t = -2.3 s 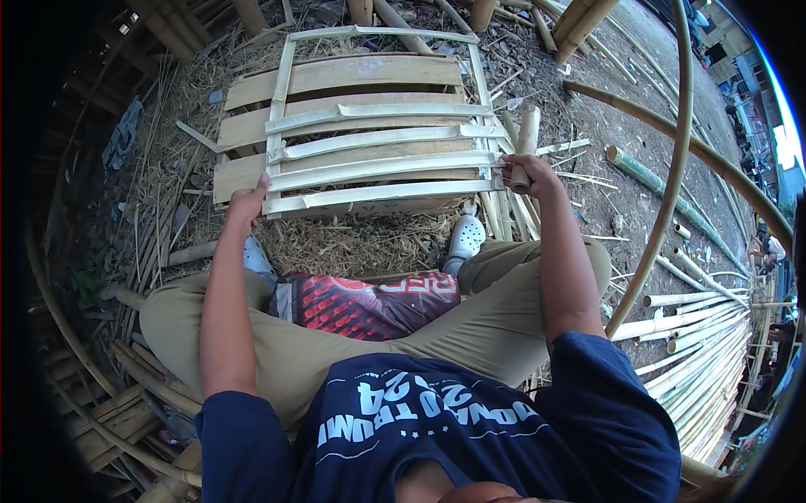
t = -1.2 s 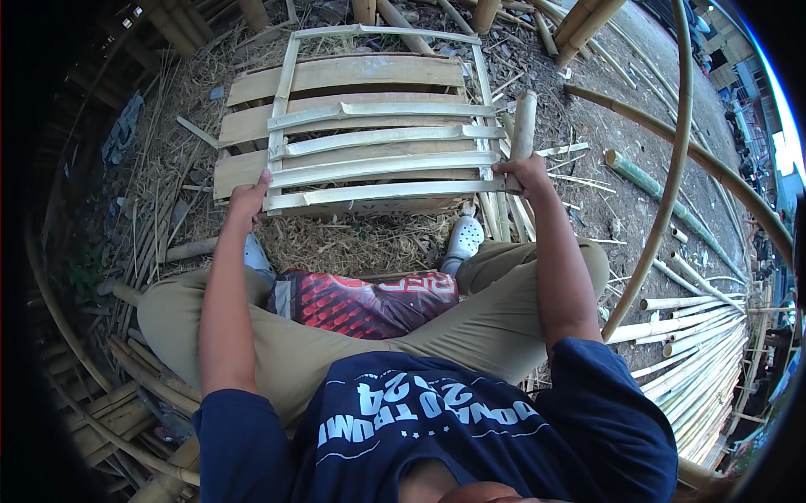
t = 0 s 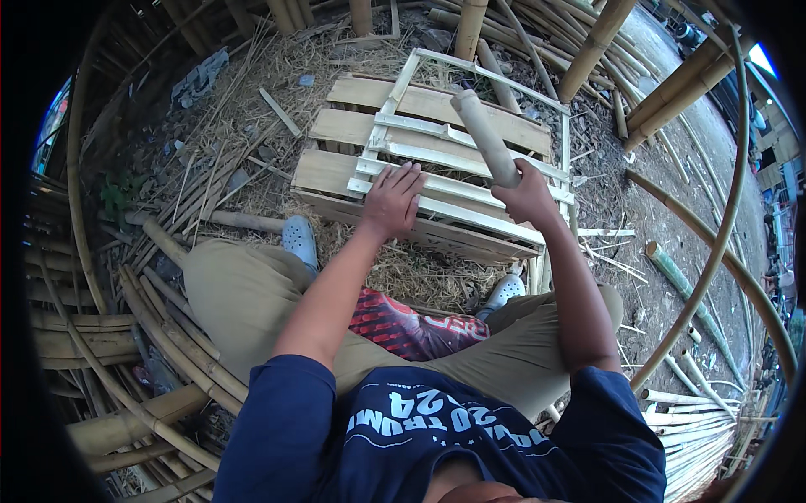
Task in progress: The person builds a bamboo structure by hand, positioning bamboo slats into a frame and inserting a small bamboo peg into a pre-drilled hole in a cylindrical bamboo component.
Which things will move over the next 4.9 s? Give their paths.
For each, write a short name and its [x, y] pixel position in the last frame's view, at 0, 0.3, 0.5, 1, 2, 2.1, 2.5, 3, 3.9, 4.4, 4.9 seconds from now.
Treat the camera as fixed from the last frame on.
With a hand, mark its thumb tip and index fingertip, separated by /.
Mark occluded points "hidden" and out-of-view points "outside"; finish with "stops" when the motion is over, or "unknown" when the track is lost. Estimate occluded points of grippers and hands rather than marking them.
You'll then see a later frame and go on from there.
short thick bamboo tube: [486, 138] [416, 140] [419, 143] [423, 142] [410, 163] [408, 164] [409, 157] [413, 148] [406, 158] stops
left hand: [417, 196]/[423, 173] [434, 195]/[435, 173] [448, 205]/[445, 181] [431, 214]/[433, 200] [366, 196]/[359, 183] [365, 195]/[358, 182] [367, 196]/[359, 172] [359, 204]/[358, 172] [366, 202]/[360, 172] stops
right hand: [495, 188]/[507, 170] [443, 176]/[451, 151] [450, 176]/[452, 149] [441, 185]/[443, 142] [432, 204]/[424, 158] [430, 203]/[424, 155] [429, 197]/[424, 147] [426, 192]/[431, 140] [423, 200]/[422, 150] stops

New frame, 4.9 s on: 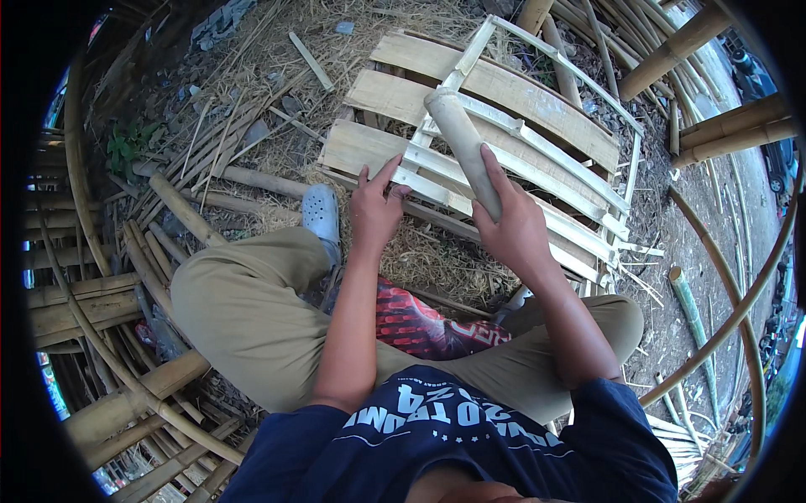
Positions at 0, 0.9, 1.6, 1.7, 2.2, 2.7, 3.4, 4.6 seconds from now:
short thick bamboo tube: [465, 151] [511, 124] [466, 158] [468, 153] [465, 161] [465, 155] [472, 141] [459, 162]
right hand: [479, 207]/[486, 147] [498, 183]/[533, 130] [481, 210]/[486, 154] [480, 209]/[489, 150] [481, 209]/[485, 152] [480, 211]/[483, 153] [481, 201]/[494, 141] [473, 219]/[482, 160]

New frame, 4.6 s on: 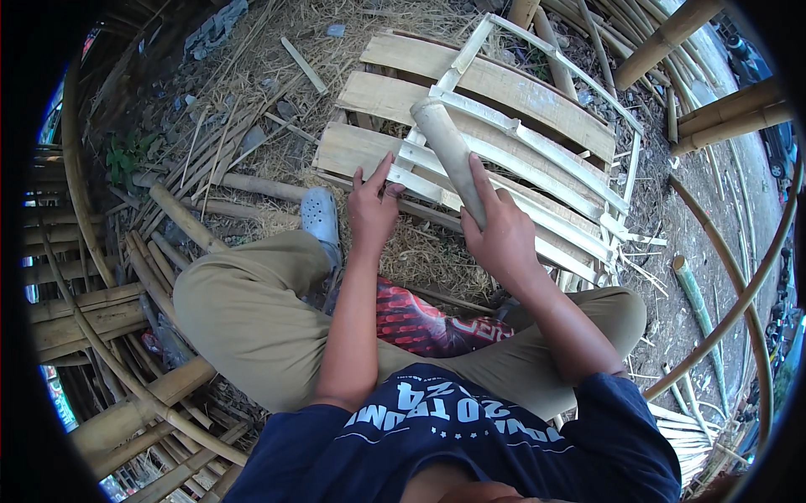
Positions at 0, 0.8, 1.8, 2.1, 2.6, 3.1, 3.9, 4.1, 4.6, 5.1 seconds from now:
short thick bamboo tube: [452, 160] [482, 130] [499, 124] [488, 130] [463, 162] [467, 166] [480, 158] [481, 161] [480, 159] [476, 155]
right hand: [469, 216]/[475, 156] [488, 189]/[505, 127] [499, 186]/[525, 129] [483, 193]/[508, 135] [474, 212]/[485, 157] [484, 213]/[492, 160] [496, 204]/[502, 152] [498, 206]/[502, 155] [494, 204]/[501, 153] [494, 198]/[496, 149]

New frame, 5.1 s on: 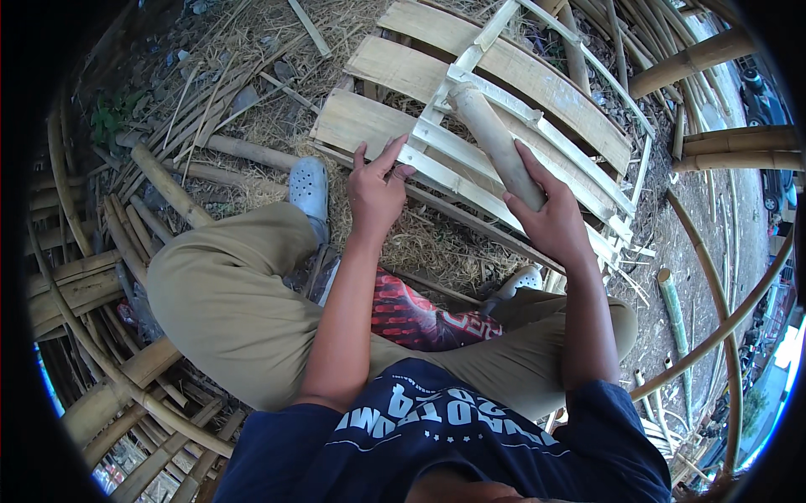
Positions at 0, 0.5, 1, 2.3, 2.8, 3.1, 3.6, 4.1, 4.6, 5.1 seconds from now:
short thick bamboo tube: [496, 146] [497, 140] [484, 143] [540, 150] [528, 135] [559, 143] [545, 142] [492, 172] [465, 172] [453, 183]
bamboo slat frame: [535, 127] [534, 126] [537, 116] [560, 131] [548, 122] [538, 121] [543, 119] [547, 129] [542, 125] [541, 128]
left hand: [410, 166]/[407, 137] [410, 168]/[405, 137] [411, 163]/[402, 133] [404, 138]/[396, 109] [421, 155]/[413, 128] [437, 163]/[426, 135] [420, 168]/[412, 137] [393, 183]/[401, 140] [374, 203]/[384, 145] [380, 207]/[392, 148]
right hand: [510, 196]/[518, 143] [518, 192]/[519, 134] [498, 197]/[505, 140] [533, 201]/[554, 136] [524, 188]/[546, 137] [534, 199]/[577, 154] [533, 202]/[566, 148] [494, 224]/[517, 170] [472, 234]/[488, 174] [471, 232]/[490, 173]

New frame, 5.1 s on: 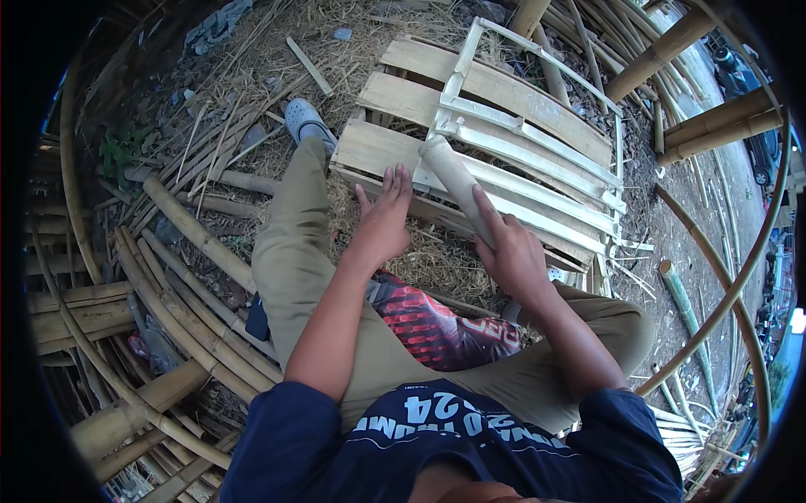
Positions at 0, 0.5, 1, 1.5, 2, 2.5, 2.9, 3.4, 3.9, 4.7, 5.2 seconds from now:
short thick bamboo tube: [460, 190] [513, 150] [532, 139] [569, 136] [541, 146] [535, 160] [540, 158] [538, 159] [518, 168] [466, 225] [471, 213]
bamboo slat frame: [526, 136] [524, 139] [527, 138] [538, 132] [544, 134] [539, 138] [540, 139] [540, 140] [538, 148] [534, 157] [538, 163]
left hand: [395, 225]/[401, 170] [401, 187]/[394, 170] [456, 167]/[440, 166] [480, 172]/[478, 151] [473, 169]/[474, 123] [462, 158]/[478, 131] [463, 153]/[480, 137] [457, 153]/[477, 143] [439, 163]/[459, 150] [429, 169]/[425, 199] [425, 181]/[412, 198]
right hand: [480, 232]/[490, 176] [501, 211]/[529, 167] [534, 192]/[549, 168] [562, 201]/[579, 167] [562, 201]/[572, 169] [561, 212]/[568, 178] [562, 217]/[572, 175] [561, 217]/[570, 176] [549, 219]/[553, 183] [510, 251]/[507, 217] [505, 249]/[510, 212]

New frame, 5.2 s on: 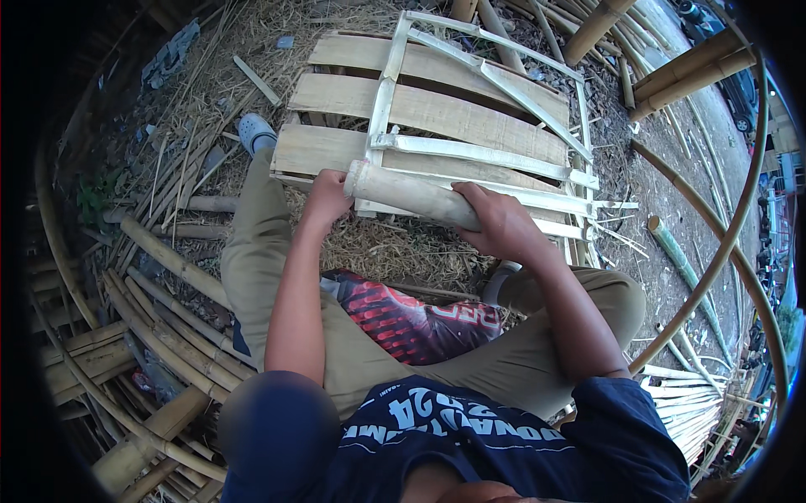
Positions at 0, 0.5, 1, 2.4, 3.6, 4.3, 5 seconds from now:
short thick bamboo tube: [416, 197] [482, 117] [450, 111] [541, 77] [533, 80] [533, 80] [471, 97]
bamboo slat frame: [482, 132] [483, 128] [477, 127] [476, 99] [465, 104] [462, 104] [458, 120]
left hand: [367, 172]/[359, 192] [392, 202]/[372, 164] [373, 164]/[384, 160] [450, 174]/[449, 114] [444, 184]/[449, 125] [442, 182]/[449, 134] [406, 197]/[402, 165]
right hand: [459, 229]/[457, 189] [479, 181]/[503, 160] [468, 164]/[485, 137] [529, 116]/[543, 105] [523, 119]/[534, 107] [525, 119]/[534, 106] [484, 154]/[500, 130]

